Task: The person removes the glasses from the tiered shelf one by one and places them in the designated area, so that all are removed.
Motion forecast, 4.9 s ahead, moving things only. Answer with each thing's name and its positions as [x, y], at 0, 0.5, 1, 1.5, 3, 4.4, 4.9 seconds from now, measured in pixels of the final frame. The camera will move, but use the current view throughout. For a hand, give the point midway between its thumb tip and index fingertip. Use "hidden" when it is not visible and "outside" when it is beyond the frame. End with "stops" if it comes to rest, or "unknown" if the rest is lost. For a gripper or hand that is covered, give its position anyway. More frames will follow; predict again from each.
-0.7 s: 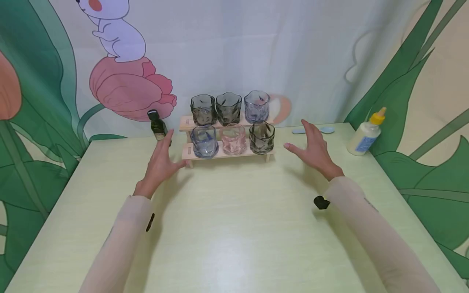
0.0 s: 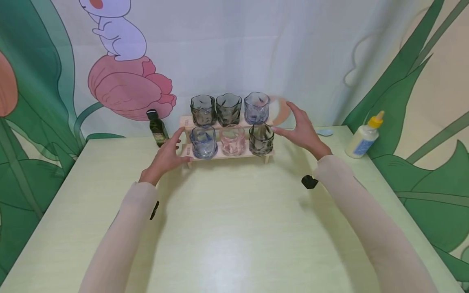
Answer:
pale blue faceted glass: [257, 108] [257, 108] [257, 108] [256, 108] [261, 102] [290, 122] [294, 133]
right hand: [276, 117] [261, 109] [253, 106] [250, 108] [256, 101] [282, 119] [286, 129]

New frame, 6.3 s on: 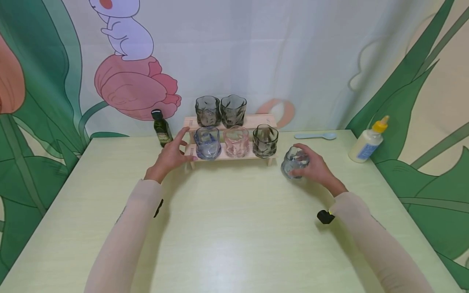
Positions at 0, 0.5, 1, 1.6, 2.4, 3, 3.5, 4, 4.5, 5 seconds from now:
right hand: [287, 157] [287, 160] [287, 159] [286, 137] [261, 115] [240, 110] [231, 110] [227, 109] [227, 110] [230, 106]

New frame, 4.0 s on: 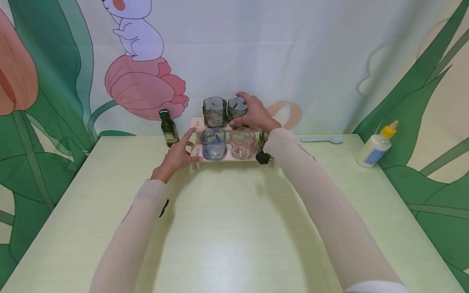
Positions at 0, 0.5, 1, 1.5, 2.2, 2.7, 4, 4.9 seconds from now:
smoky gray faceted glass: [238, 112] [238, 112] [243, 109] [258, 106] [287, 112] [304, 119] [330, 148] [328, 164]
right hand: [234, 111] [233, 111] [237, 107] [252, 106] [279, 110] [294, 118] [320, 143] [316, 159]

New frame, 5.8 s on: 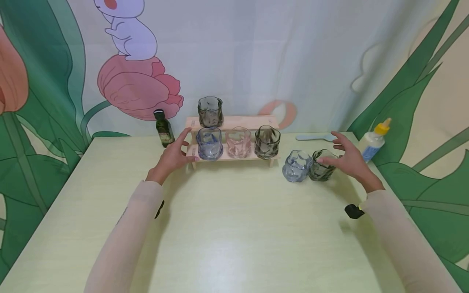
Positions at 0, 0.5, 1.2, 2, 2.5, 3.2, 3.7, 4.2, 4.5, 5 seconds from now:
smoky gray faceted glass: [210, 112] [210, 112] [210, 112] [210, 112] [210, 112] [210, 112] [209, 113] [209, 112] [210, 111] [221, 106]
right hand: [318, 145] [299, 127] [270, 118] [243, 112] [228, 112] [209, 113] [206, 113] [206, 111] [207, 110] [216, 106]

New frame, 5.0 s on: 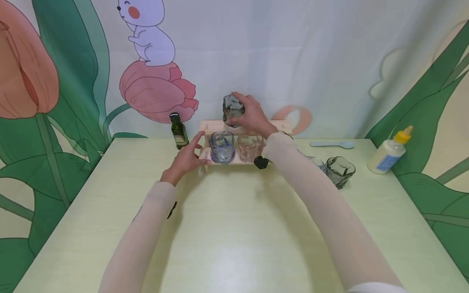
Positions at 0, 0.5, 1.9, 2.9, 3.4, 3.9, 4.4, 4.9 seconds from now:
smoky gray faceted glass: [234, 110] [253, 110] [308, 124] [355, 142] [370, 149] [371, 156] [368, 164] [364, 170]
right hand: [230, 110] [247, 110] [300, 122] [345, 136] [358, 143] [359, 149] [355, 157] [350, 164]

